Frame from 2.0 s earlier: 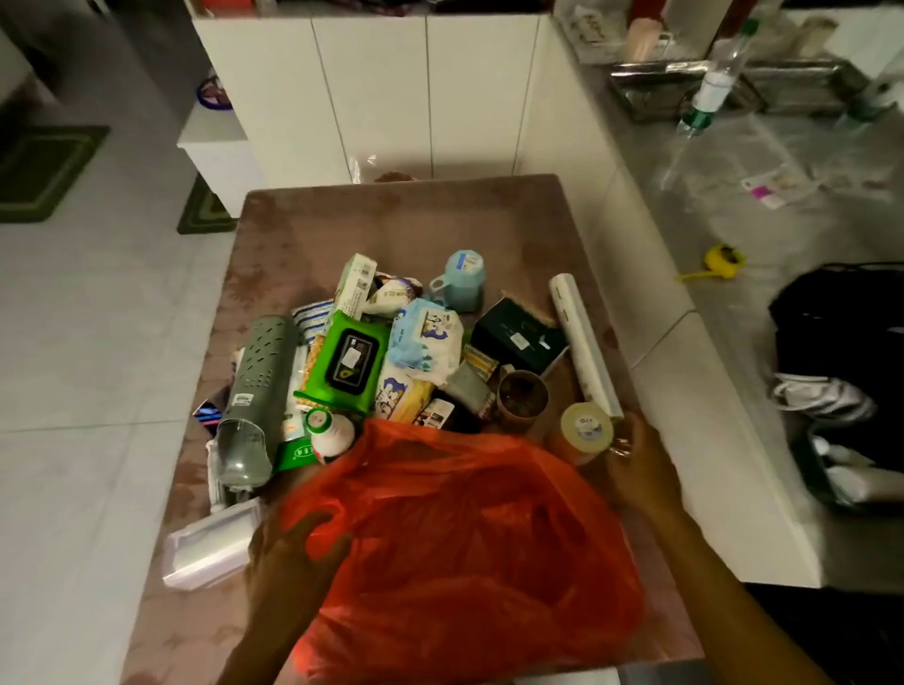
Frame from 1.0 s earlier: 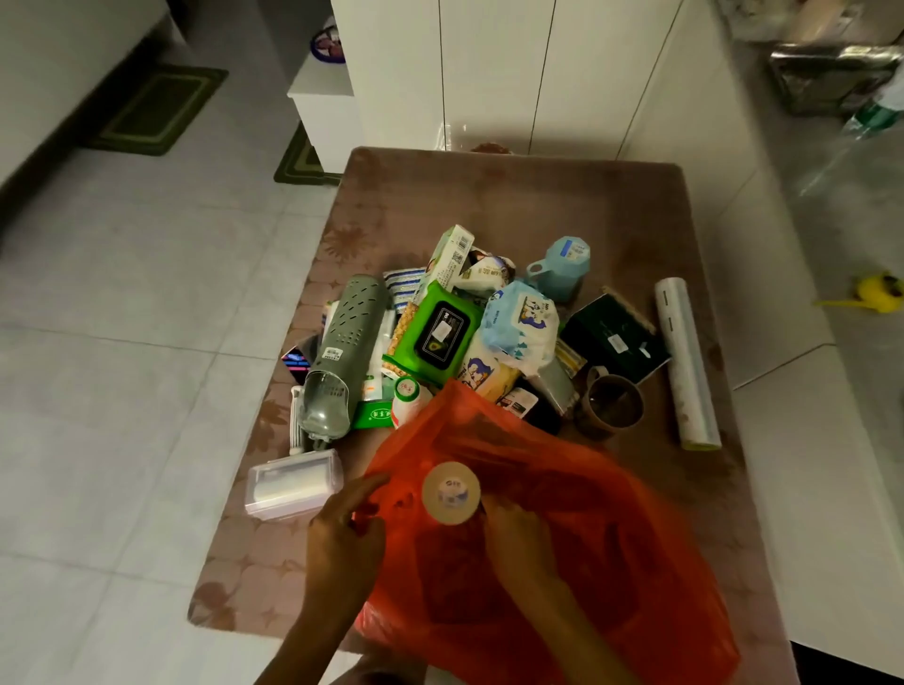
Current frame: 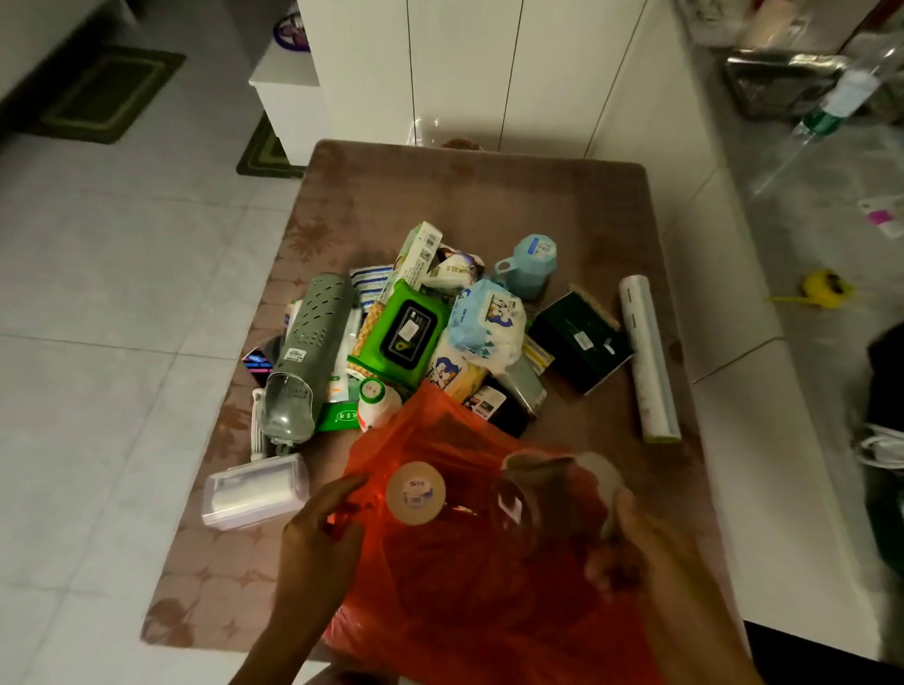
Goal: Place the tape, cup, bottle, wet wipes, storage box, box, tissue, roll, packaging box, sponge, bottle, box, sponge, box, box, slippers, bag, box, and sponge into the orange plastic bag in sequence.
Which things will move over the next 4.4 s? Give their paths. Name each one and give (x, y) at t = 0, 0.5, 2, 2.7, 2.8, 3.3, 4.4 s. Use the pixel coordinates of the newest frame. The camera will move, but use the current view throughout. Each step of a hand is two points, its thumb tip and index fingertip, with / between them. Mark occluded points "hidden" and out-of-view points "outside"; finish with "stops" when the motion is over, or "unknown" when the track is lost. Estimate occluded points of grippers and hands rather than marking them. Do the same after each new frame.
orange plastic bag: (494, 558) (502, 546) (499, 539) (481, 535) (476, 537) (448, 525) (475, 542)
translucent brown cup: (554, 499) (509, 497) hidden (493, 492) stops
white bottle with green cap: (377, 403) (377, 403) (417, 526) (365, 500) stops
blue wet wipes pack: (486, 323) (486, 323) (486, 323) (486, 323) (486, 323) (486, 310) (421, 531)
left hand: (354, 526)/(368, 477) (361, 535)/(376, 486) (312, 541)/(299, 470) (326, 547)/(311, 471) (329, 538)/(313, 466) (336, 533)/(326, 464) (291, 522)/(284, 465)
right hand: (613, 493)/(584, 518) (541, 515)/(528, 523) (411, 487)/(430, 491) (376, 467)/(367, 469) (420, 429)/(409, 428) (458, 327)/(516, 315) (444, 581)/(435, 531)

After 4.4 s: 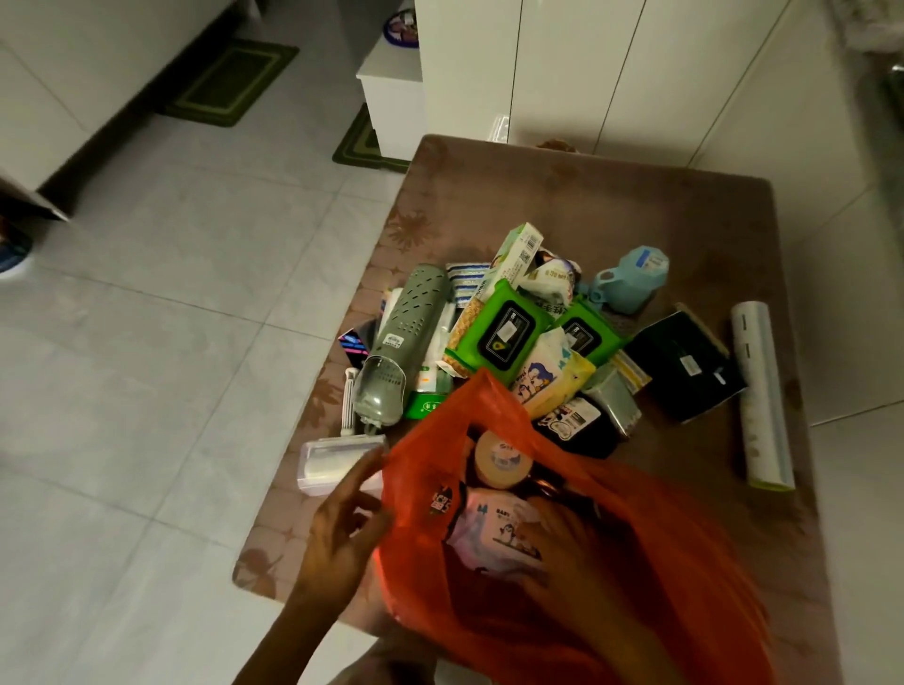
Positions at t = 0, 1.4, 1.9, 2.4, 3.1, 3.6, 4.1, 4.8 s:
orange plastic bag: (565, 558) (563, 561) (563, 561) (572, 558) (548, 554) (581, 571) (578, 563) (571, 565)
blue wet wipes pack: (499, 534) (524, 534) stops
lint roller with clear cover: (336, 465) (560, 526) (595, 556) (628, 583) (629, 571) stops
black packet with white label: (578, 425) (578, 425) (578, 425) (578, 425) (563, 421) (609, 407) (502, 577) (458, 557)
left hand: (392, 503)/(388, 447) (547, 532)/(557, 534) unknown
right hand: (518, 589)/(513, 537) (575, 590)/(566, 545) unknown

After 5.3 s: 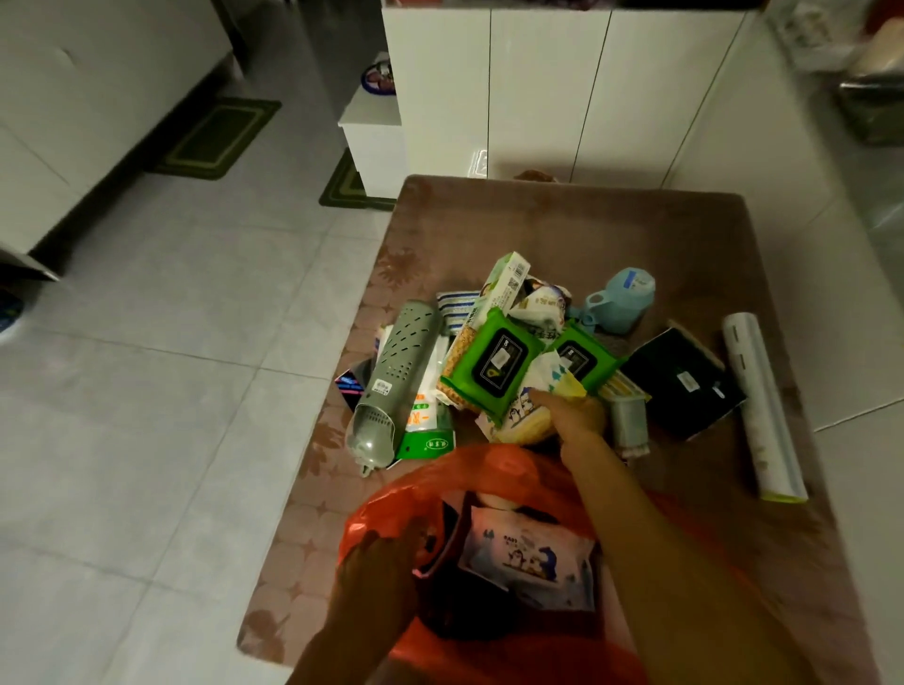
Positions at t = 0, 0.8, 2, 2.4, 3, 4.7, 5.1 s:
orange plastic bag: (516, 572) (557, 570) (586, 563) (574, 557) (583, 559) (580, 547) (583, 557)
yellow wet wipes pack: (534, 401) (502, 516) stops
small pale green container: (629, 424) (629, 424) (615, 536) (588, 505) (596, 479) stops
long white roll: (764, 407) (764, 407) (764, 407) (764, 407) (767, 403) (524, 501) (536, 498)
left hand: (409, 552)/(430, 497) (363, 580)/(386, 554) (456, 477)/(477, 466) (444, 477)/(461, 458) (451, 456)/(477, 444) (371, 400)/(412, 382) (425, 440)/(454, 419)
right hand: (529, 394)/(556, 392) (519, 523)/(528, 519) (600, 562)/(609, 473) (576, 524)/(594, 456) (752, 493)/(742, 477) (599, 532)/(581, 477) (578, 538)/(562, 480)

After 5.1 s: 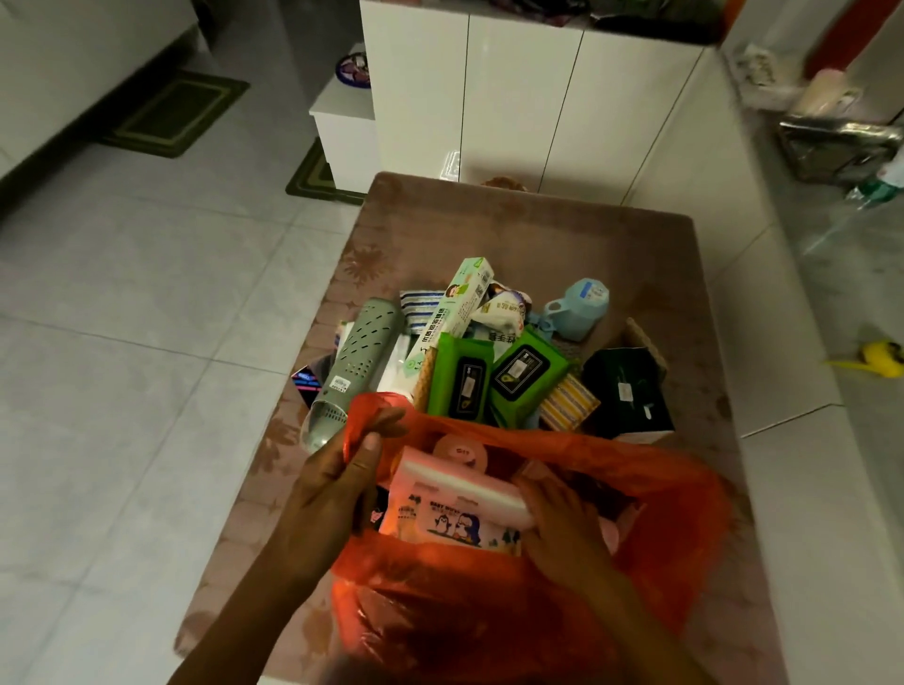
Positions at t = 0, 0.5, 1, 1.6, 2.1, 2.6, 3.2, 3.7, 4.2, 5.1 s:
orange plastic bag: (523, 551) (527, 534) (533, 517) (530, 540) (526, 533) (509, 512) (498, 539) (517, 553) (507, 532) (496, 522)
dark green box: (626, 394) (622, 381) (647, 355) (568, 478) (554, 473) (567, 495) stops
green wet wipes pack: (462, 379) (462, 379) (462, 379) (462, 379) (462, 379) (444, 370) (488, 374) (429, 549) (434, 537) (434, 537)
green wet wipes pack: (525, 376) (525, 376) (525, 376) (525, 376) (525, 376) (525, 376) (525, 376) (525, 376) (518, 369) (491, 390)
left hand: (378, 439)/(408, 419) (417, 456)/(429, 428) (419, 449)/(431, 427) (423, 458)/(437, 445) (416, 453)/(433, 438) (383, 460)/(402, 451) (353, 459)/(380, 466) (363, 479)/(401, 445) (377, 462)/(411, 449) (363, 446)/(411, 454)
right hand: (525, 535)/(513, 480) (620, 398)/(634, 375) (645, 377)/(684, 355) (588, 526)/(598, 471) (572, 492)/(583, 450) (471, 381)/(439, 325) (526, 384)/(535, 394) (473, 513)/(479, 529) (540, 355)/(548, 340) (538, 397)/(556, 394)

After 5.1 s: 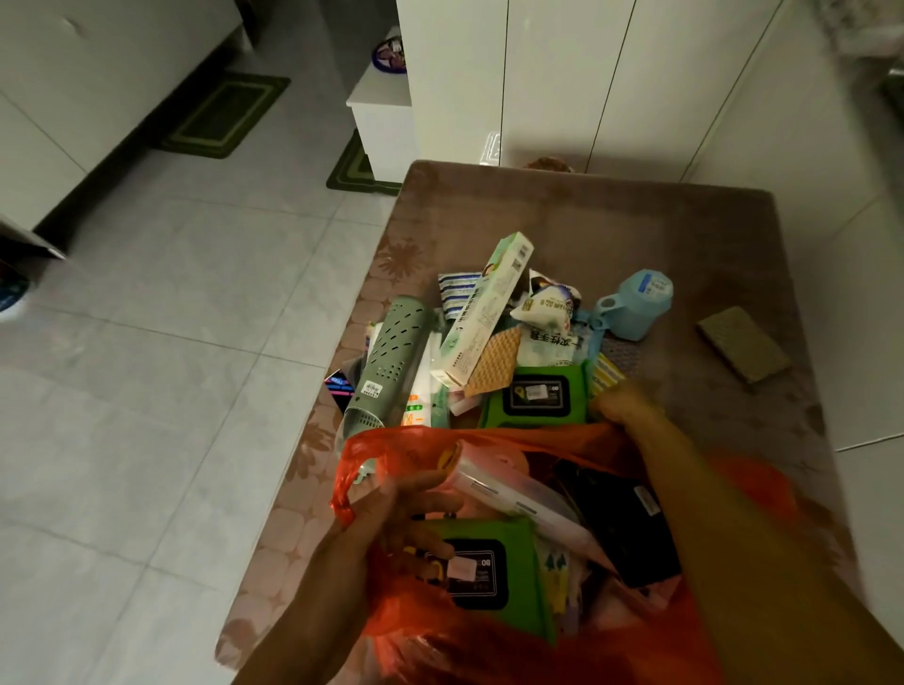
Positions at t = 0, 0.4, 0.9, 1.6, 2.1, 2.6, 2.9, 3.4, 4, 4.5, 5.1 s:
orange plastic bag: (544, 572) (548, 572) (548, 561) (552, 564) (548, 562) (556, 602) (595, 624) (567, 597) (578, 611) (638, 591) (619, 528)
green wet wipes pack: (535, 397) (534, 400) (529, 406) (527, 395) (528, 379) (591, 589) (559, 586) (555, 560) stops
yellow striped sponge: (606, 373) (606, 373) (606, 373) (606, 373) (606, 373) (606, 373) (606, 373) (606, 373) (606, 373) (606, 373) (607, 394)
left hand: (391, 476)/(446, 484) (386, 475)/(440, 488) (383, 471)/(435, 482) (383, 480)/(435, 488) (379, 475)/(426, 478) (388, 495)/(419, 472) (483, 580)/(503, 541) (512, 649)/(526, 665) (438, 482)/(489, 505) (459, 469)/(499, 488) (448, 464)/(480, 482)
right hand: (589, 405)/(609, 402) (584, 421)/(593, 420) (578, 425)/(585, 426) (582, 396)/(579, 394) (582, 379)/(581, 390) (682, 653)/(687, 663) (631, 621)/(626, 627) outside (719, 630)/(753, 632) (772, 525)/(785, 472) (600, 407)/(637, 398)

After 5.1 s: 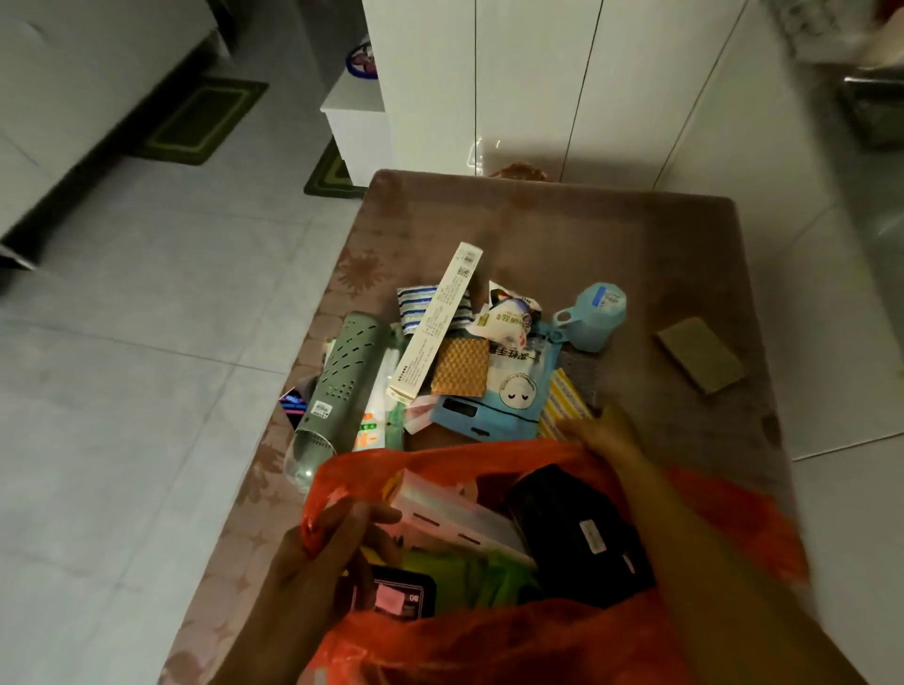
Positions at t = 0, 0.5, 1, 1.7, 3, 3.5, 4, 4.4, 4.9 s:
orange plastic bag: (537, 565) (535, 601) (520, 622) (506, 565) (527, 641) (559, 602) (586, 571) (546, 659) (469, 682)
yellow striped sponge: (565, 407) (518, 448) (398, 580) stops
silver-gray sponge: (581, 377) (581, 377) (581, 377) (565, 377) (474, 555) stops
tan sponge: (701, 354) (701, 354) (701, 354) (701, 354) (701, 354) (692, 349) (683, 344) (512, 498) (451, 484)
left hand: (362, 502)/(399, 518) (295, 471)/(333, 434) (301, 500)/(366, 495) (302, 480)/(365, 484) (411, 520)/(448, 511) unknown
right hand: (555, 422)/(595, 411) (535, 475)/(535, 432) (478, 453)/(477, 450) (553, 403)/(568, 366) (665, 418)/(661, 401) unknown

